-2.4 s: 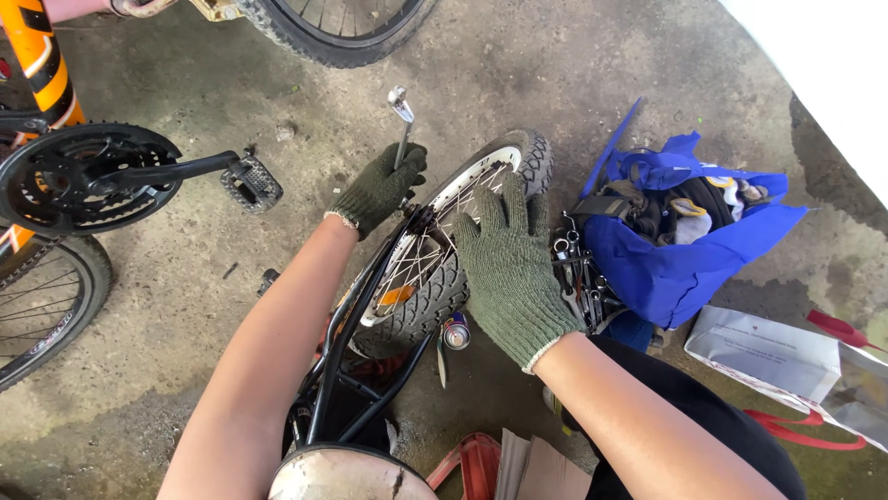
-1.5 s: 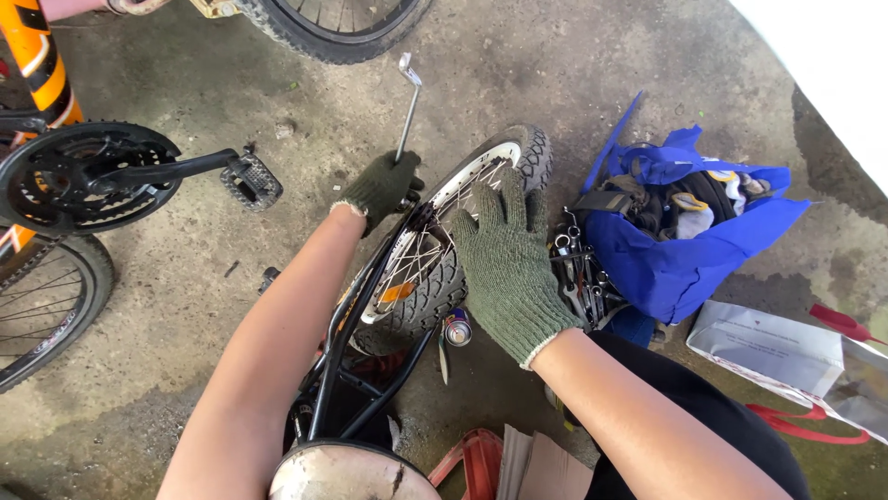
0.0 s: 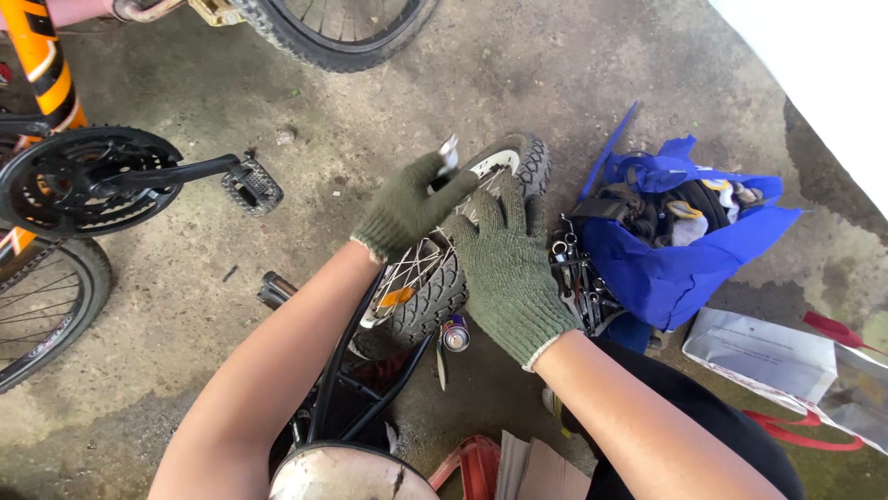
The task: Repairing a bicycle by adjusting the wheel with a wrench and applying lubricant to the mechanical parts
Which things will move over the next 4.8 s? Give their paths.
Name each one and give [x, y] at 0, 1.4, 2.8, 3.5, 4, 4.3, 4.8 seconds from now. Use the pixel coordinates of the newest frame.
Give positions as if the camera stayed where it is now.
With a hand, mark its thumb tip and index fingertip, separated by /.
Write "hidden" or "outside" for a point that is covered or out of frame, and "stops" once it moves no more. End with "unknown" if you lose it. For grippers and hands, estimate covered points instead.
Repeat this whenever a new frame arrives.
silver offset ring wrench: [441, 169] [351, 242] [411, 171] [396, 222] [372, 247] [364, 230] [391, 206]
left hand: [472, 174]/[456, 176] [340, 274]/[334, 275] [418, 189]/[402, 172] [397, 206]/[415, 203] [381, 228]/[387, 204] [374, 239]/[379, 225] [395, 200]/[395, 201]
right hand: [474, 285]/[455, 223] [476, 287]/[455, 222] [494, 273]/[477, 213] [491, 280]/[472, 209] [488, 282]/[470, 213] [481, 270]/[468, 195] [489, 272]/[469, 209]

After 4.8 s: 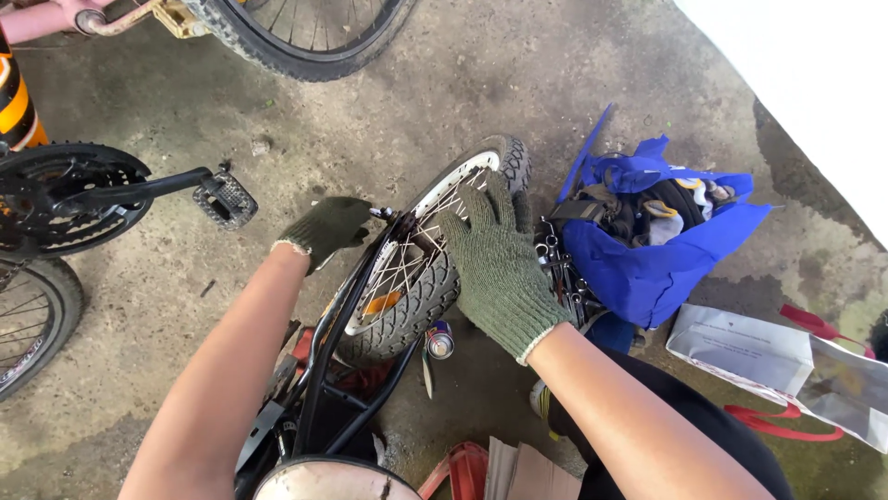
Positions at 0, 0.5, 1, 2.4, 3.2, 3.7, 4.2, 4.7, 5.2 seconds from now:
silver offset ring wrench: [369, 215] [370, 204] [391, 180] [417, 154] [419, 151] [414, 152] [431, 141] [427, 132] [397, 170]
left hand: [373, 209]/[374, 210] [405, 188]/[376, 200] [395, 195]/[389, 193] [405, 195]/[401, 189] [442, 169]/[408, 172] [430, 177]/[408, 178] [461, 155]/[439, 140] [464, 144]/[436, 150] [426, 167]/[425, 177]
right hand: [467, 280]/[444, 217] [464, 275]/[439, 214] [468, 282]/[444, 219] [456, 273]/[436, 221] [430, 256]/[419, 228] [429, 266]/[415, 229] [424, 257]/[416, 232] [431, 263]/[415, 232] [436, 271]/[416, 231]

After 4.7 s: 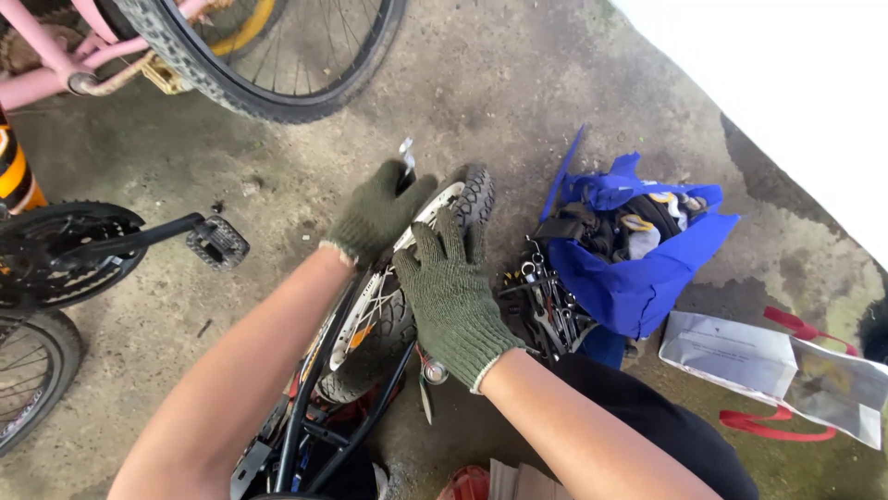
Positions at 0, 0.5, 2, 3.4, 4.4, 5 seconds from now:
silver offset ring wrench: [407, 168] [380, 206] hidden hidden [318, 268] [327, 249]
small black bicycle: [301, 453] [301, 451] [288, 451] [288, 451] outside outside
left hand: [441, 178]/[417, 183] [406, 202]/[408, 210] [359, 216]/[367, 242] [301, 251]/[319, 240] outside [336, 460]/[288, 458]
right hand: [417, 291]/[400, 263] [422, 299]/[401, 262] [414, 278]/[408, 234] [318, 293]/[304, 238] [323, 272]/[294, 242] [304, 256]/[325, 244]

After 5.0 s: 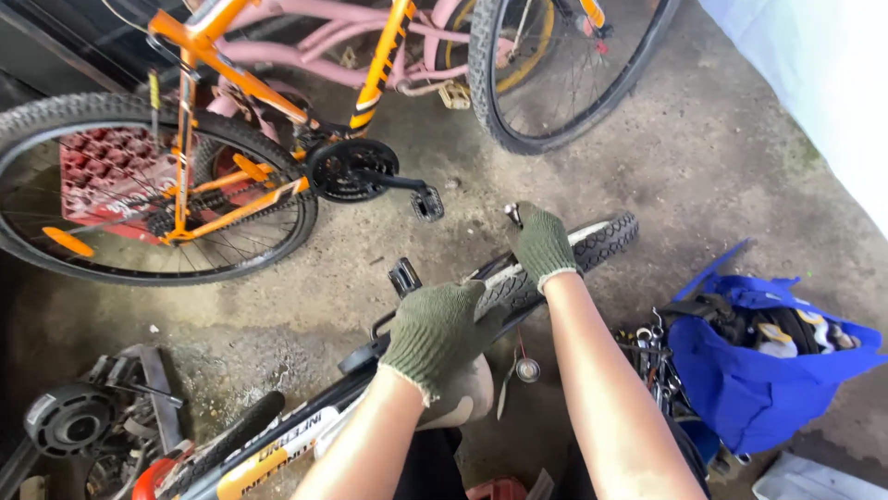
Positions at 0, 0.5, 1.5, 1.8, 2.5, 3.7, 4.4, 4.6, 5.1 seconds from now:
silver offset ring wrench: [515, 219] [512, 209] [480, 180] [474, 158] [477, 217] [499, 220] [493, 283] [469, 323] [471, 365]
small black bicycle: [382, 382] [374, 369] [375, 360] [371, 346] [323, 324] [326, 294] [333, 290] stops
left hand: [503, 310]/[473, 300] [483, 292]/[457, 294] [477, 286]/[457, 287] [457, 248]/[445, 250] [372, 228]/[352, 205] [350, 134]/[337, 146] [405, 247]/[404, 213] [387, 268]/[395, 243] [443, 259]/[445, 234]
right hand: [502, 216]/[513, 217] [502, 207]/[509, 211] [466, 193]/[490, 203] [472, 212]/[483, 207] [485, 267]/[492, 267] [508, 262]/[505, 262] [485, 331]/[491, 322] [471, 359]/[477, 353] [463, 375]/[469, 371]

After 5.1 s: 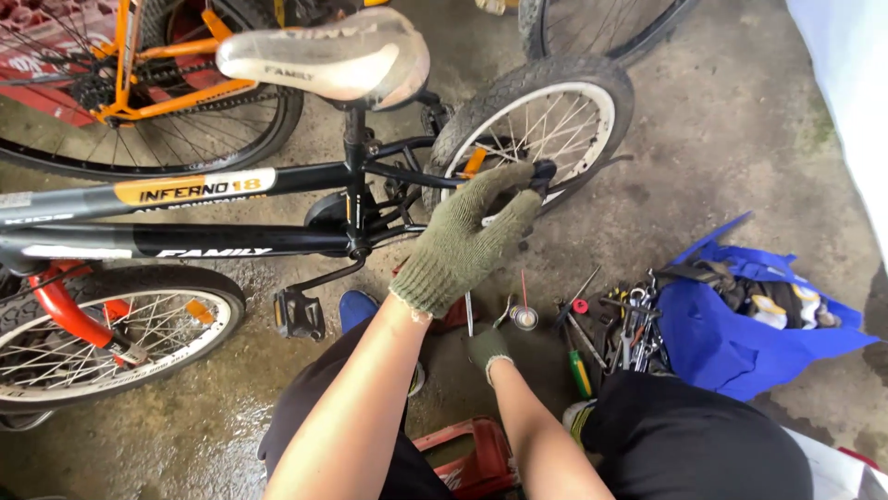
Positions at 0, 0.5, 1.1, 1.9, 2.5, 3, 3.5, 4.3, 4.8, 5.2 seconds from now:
WD-40 spray can: [523, 317] [523, 317] [527, 317] [609, 244] [616, 260] [629, 236] [562, 264] [571, 254] [575, 261] [553, 309]
thin red spray straw: [523, 287] [523, 287] [530, 292] [678, 210] [717, 231] [785, 226] [806, 389] [746, 268] [777, 265] [721, 324]
left hand: [532, 189]/[529, 159] [546, 207]/[544, 177] [581, 239]/[579, 217] [564, 289]/[587, 223] [586, 275]/[617, 234] [644, 291]/[644, 226] [598, 287]/[570, 230] [594, 263]/[582, 220] [579, 252]/[581, 212] [565, 302]/[567, 240]
right hand: [460, 320]/[464, 316] [483, 326]/[490, 321] [525, 330]/[542, 313] [622, 250]/[630, 252] [699, 232]/[682, 226] [725, 226]/[715, 225] [725, 344]/[738, 319] [695, 247]/[701, 223] [706, 244]/[758, 216] [672, 282]/[694, 260]

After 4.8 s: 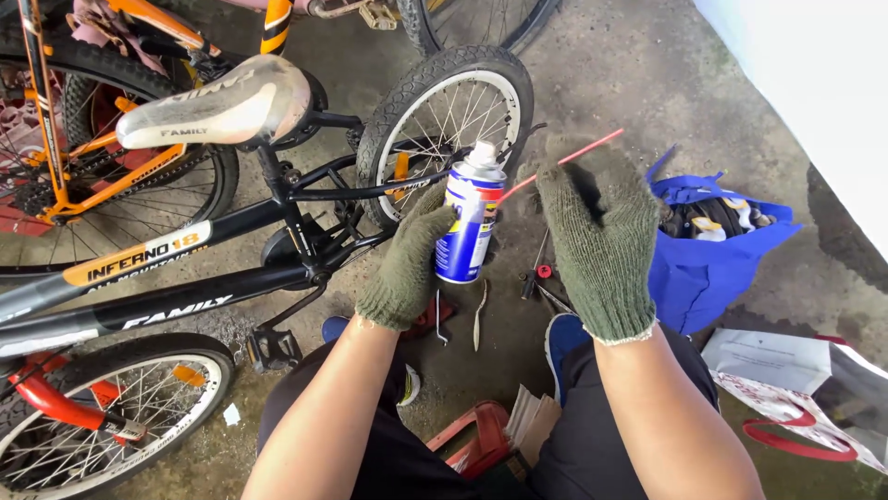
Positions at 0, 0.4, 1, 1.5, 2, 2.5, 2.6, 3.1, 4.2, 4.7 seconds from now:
WD-40 spray can: [469, 218] [444, 258] [436, 259] [443, 251] [449, 259] [478, 242] [481, 238] [463, 215] [446, 179] [442, 216]
thin red spray straw: [561, 162] [512, 195] [496, 199] [517, 189] [513, 207] [523, 196] [524, 195] [489, 176] [477, 161] [481, 209]
small red can cap: [544, 271] [544, 271] [544, 271] [544, 271] [544, 271] [544, 271] [544, 271] [544, 271] [556, 213] [491, 162]
left hand: [463, 208]/[468, 176] [442, 248]/[444, 199] [432, 256]/[435, 204] [444, 244]/[449, 197] [452, 251]/[452, 208] [489, 229]/[486, 191] [486, 225]/[483, 189] [475, 209]/[461, 172] [457, 191]/[437, 152] [459, 249]/[428, 178]
right hand: [540, 167]/[566, 132] [495, 200]/[506, 178] [475, 205]/[483, 181] [499, 190]/[507, 167] [505, 215]/[505, 191] [526, 197]/[535, 167] [531, 189]/[532, 172] [563, 194]/[565, 196] [548, 209]/[551, 219] [498, 176]/[494, 123]

